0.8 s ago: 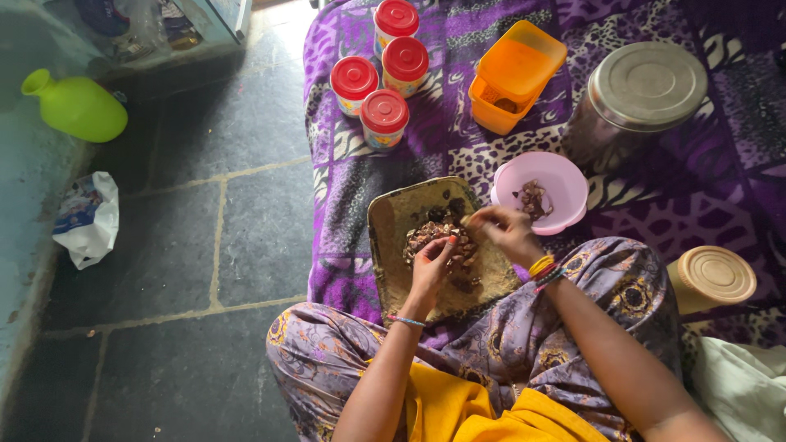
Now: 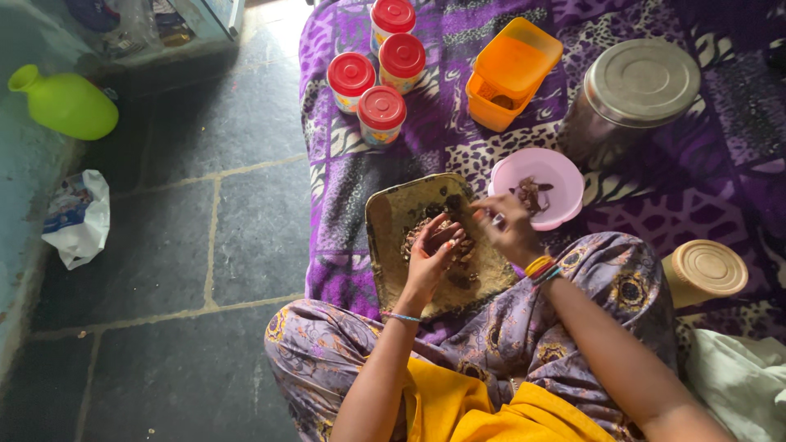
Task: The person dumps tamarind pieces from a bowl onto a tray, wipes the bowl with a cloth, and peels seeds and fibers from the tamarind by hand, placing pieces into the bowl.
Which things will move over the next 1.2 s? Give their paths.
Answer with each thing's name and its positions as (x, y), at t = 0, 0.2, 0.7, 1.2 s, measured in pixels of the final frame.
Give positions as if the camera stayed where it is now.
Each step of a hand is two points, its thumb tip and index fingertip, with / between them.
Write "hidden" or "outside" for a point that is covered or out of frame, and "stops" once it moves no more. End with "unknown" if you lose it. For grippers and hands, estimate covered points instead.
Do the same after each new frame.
small strip of tamarind pulp: hidden hidden (497, 207) (536, 181)
right hand: (480, 216)/(476, 206) (455, 244)/(451, 230) (492, 206)/(492, 196) (536, 179)/(538, 165)

